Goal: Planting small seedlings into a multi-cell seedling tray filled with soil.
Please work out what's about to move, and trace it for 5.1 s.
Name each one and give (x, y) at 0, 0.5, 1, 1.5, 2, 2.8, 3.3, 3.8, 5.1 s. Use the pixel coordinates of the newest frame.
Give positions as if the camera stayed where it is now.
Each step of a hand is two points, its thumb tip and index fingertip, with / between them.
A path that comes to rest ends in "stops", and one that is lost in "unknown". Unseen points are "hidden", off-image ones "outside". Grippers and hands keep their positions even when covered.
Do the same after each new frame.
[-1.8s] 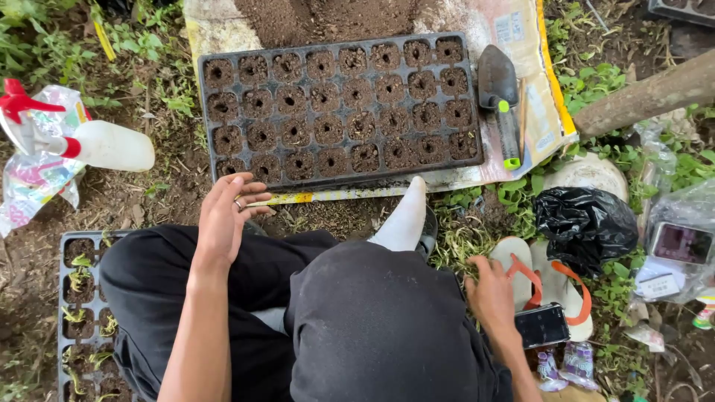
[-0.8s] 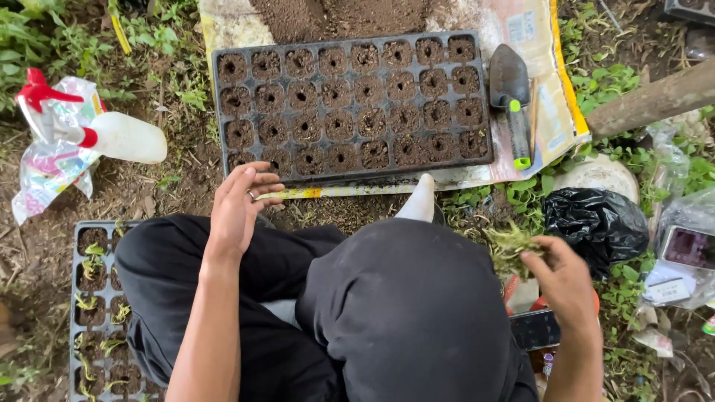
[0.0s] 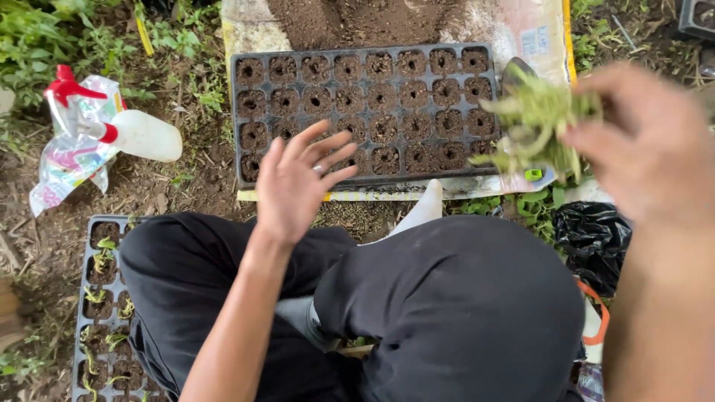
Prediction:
bunch of green seedlings: (541, 121) (365, 160) (320, 209) (336, 222) (337, 219) (343, 225) (345, 220) (345, 226) (299, 201)
small seedling with pale root: hidden hidden hidden hidden hidden (333, 185) (347, 165) (341, 167) (362, 150)
left hand: (280, 139)/(328, 124) (325, 136)/(367, 136) (291, 178)/(324, 174) (318, 186)/(339, 189) (323, 186)/(339, 184) (337, 198)/(352, 190) (332, 199)/(340, 188) (329, 198)/(338, 184) (292, 179)/(297, 178)
right hand: (561, 126)/(564, 96) (372, 157)/(358, 155) (338, 191)/(322, 171) (325, 204)/(331, 195) (341, 191)/(340, 193) (344, 188)/(344, 188) (352, 166)/(352, 163) (346, 167)/(345, 164) (364, 150)/(355, 145)

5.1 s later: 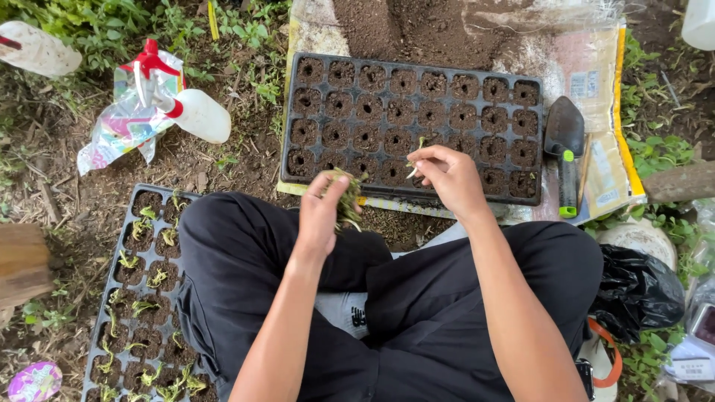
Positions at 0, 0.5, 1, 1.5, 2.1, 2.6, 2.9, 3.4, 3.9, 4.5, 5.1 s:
bunch of green seedlings: (346, 201) (287, 180) (287, 178) (274, 181) (279, 179) (277, 179) (277, 177) (305, 183) (337, 202) (338, 205) (346, 203)
small seedling with pale root: (417, 162) (391, 165) (383, 166) (310, 157) (305, 161) hidden hidden hidden (318, 165) stops
left hand: (344, 179)/(349, 179) (276, 156)/(283, 153) (275, 154)/(282, 151) (260, 157)/(268, 154) (261, 155)/(268, 152) (261, 155)/(267, 154) (261, 154)/(266, 152) (297, 162)/(304, 161) (335, 173)/(347, 174) (334, 183)/(347, 170) (346, 179)/(353, 180)
right hand: (420, 162)/(411, 156) (396, 166)/(393, 160) (384, 168)/(384, 165) (309, 155)/(310, 157) (308, 163)/(308, 157) (305, 159)/(305, 159) (305, 162)/(301, 151) (354, 156)/(349, 149) (341, 171)/(340, 165) (355, 165)/(353, 160) (354, 163)/(352, 155)

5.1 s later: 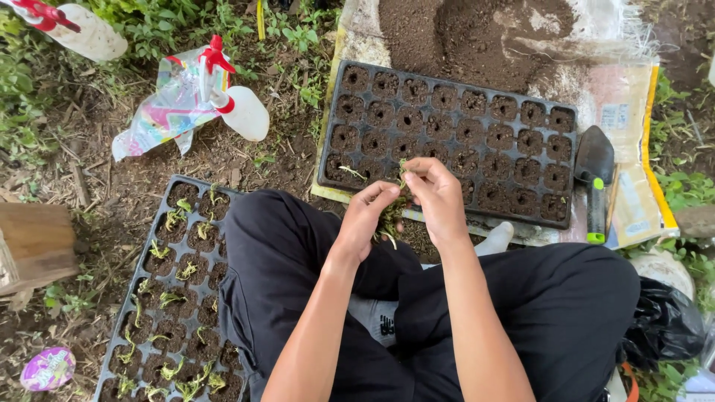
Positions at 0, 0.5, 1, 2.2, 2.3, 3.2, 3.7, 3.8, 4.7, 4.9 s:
bunch of green seedlings: (390, 212) (388, 209) (387, 214) (378, 203) (379, 204) (360, 185) (346, 183) stops
small seedling with pale root: (402, 174) (403, 178) (402, 186) (391, 176) (391, 176) (369, 145) (348, 132) stops
left hand: (393, 189)/(399, 190) (389, 185)/(397, 194) (392, 188)/(398, 191) (384, 177)/(390, 173) (383, 177)/(390, 176) (350, 163)/(363, 159) (324, 160)/(346, 159) stops
right hand: (408, 174)/(405, 167) (414, 169)/(406, 164) (413, 175)/(406, 179) (400, 178)/(397, 171) (400, 179)/(397, 174) (369, 145)/(369, 140) (349, 131)/(347, 131) (350, 131)/(348, 131) (348, 134)/(348, 131) (348, 138)/(349, 135)

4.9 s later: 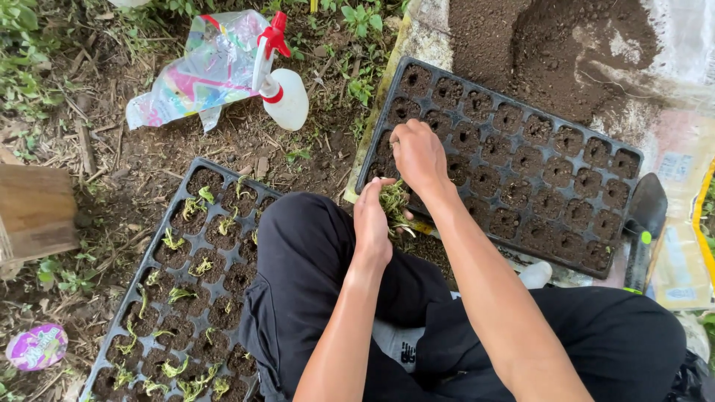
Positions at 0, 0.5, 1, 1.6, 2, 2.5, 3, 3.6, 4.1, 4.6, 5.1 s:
bunch of green seedlings: (394, 204) (394, 205) (401, 206) (417, 224) (401, 219) (404, 220) (418, 226) (420, 223) (423, 224) (418, 220) (423, 226)
small seedling with pale root: hidden hidden hidden hidden (415, 244) (421, 238) (440, 222) (440, 219) (438, 219) (469, 211) (445, 209)
left hand: (373, 180)/(393, 181) (372, 182)/(391, 182) (380, 181)/(400, 182) (408, 205)/(421, 193) (395, 201)/(404, 190) (398, 199)/(407, 192) (414, 197)/(425, 197) (424, 203)/(421, 197) (426, 206)/(422, 197) (420, 201)/(422, 196) (432, 204)/(433, 192)
right hand: (395, 147)/(396, 144) (395, 141)/(395, 141) (433, 171)/(420, 166) (448, 211)/(446, 199) (423, 250)/(429, 240) (439, 237)/(435, 233) (457, 222)/(445, 215) (457, 218)/(462, 205) (453, 220)/(439, 208) (486, 206)/(472, 198) (455, 215)/(456, 205)

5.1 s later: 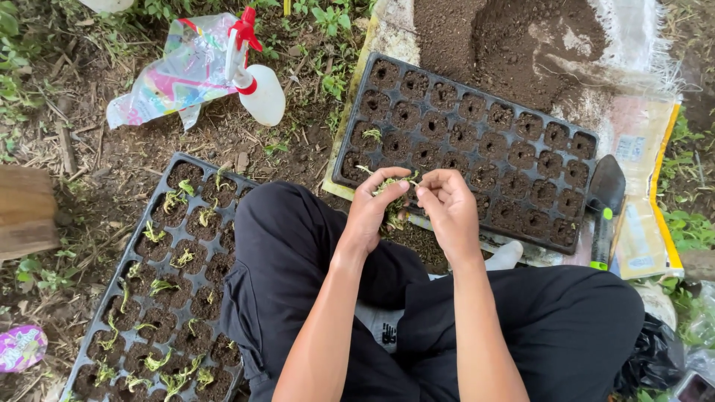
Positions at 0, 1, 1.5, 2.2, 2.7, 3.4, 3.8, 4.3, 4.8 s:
bunch of green seedlings: (394, 202) (392, 202) (383, 192) (382, 186) (382, 183) (383, 185) (382, 187) (378, 191) (381, 198)
small seedling with pale root: (412, 182) (409, 182) (405, 144) (386, 101) stops
left hand: (402, 180)/(402, 171) (402, 179)/(405, 176) (389, 168)/(390, 166) (383, 166)/(388, 165) (385, 163)/(388, 162) (375, 165)/(387, 161) (370, 162)/(387, 161) (364, 165)/(386, 167) (365, 174)/(384, 180)
right hand: (422, 188)/(423, 178) (421, 187)/(417, 181) (416, 147)/(413, 142) (389, 100)/(387, 100) (383, 106)/(384, 102) (407, 142)/(404, 146) (400, 160)/(393, 163) (396, 205)/(396, 199) (400, 214)/(397, 211)

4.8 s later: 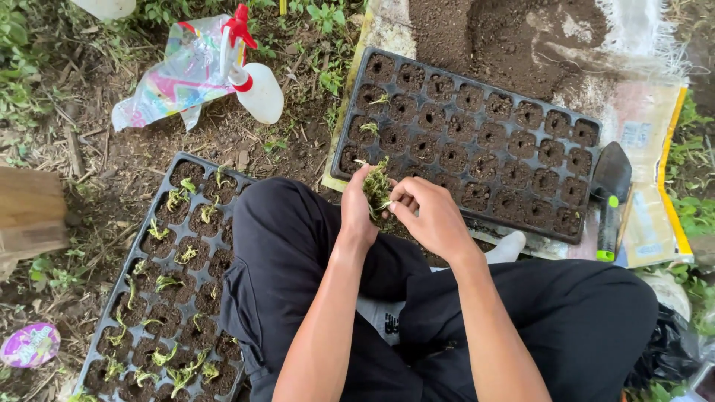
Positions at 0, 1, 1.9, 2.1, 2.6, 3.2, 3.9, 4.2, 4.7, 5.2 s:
bunch of green seedlings: (378, 190) (392, 188) (389, 187) (391, 191) (389, 193) (388, 185) (386, 186) (388, 185) (386, 179) (385, 177)
small seedling with pale root: (384, 205) (409, 172) (419, 170) (407, 170) (411, 171) (409, 162) (395, 89) (389, 60) (381, 61) (381, 67)
left hand: (361, 166)/(380, 172) (401, 182)/(402, 169) (391, 170)/(394, 157) (399, 172)/(403, 157) (396, 171)/(399, 169) (394, 166)/(402, 168) (392, 167)/(398, 174) (391, 165)/(399, 171) (392, 160)/(395, 168) (392, 158)/(395, 166)
right hand: (395, 204)/(392, 201) (416, 173)/(416, 171) (422, 171)/(425, 169) (419, 173)/(418, 170) (420, 173)/(420, 167) (425, 163)/(424, 160) (401, 87)/(400, 85) (393, 60)/(390, 55) (386, 60)/(383, 59) (383, 67)/(381, 65)

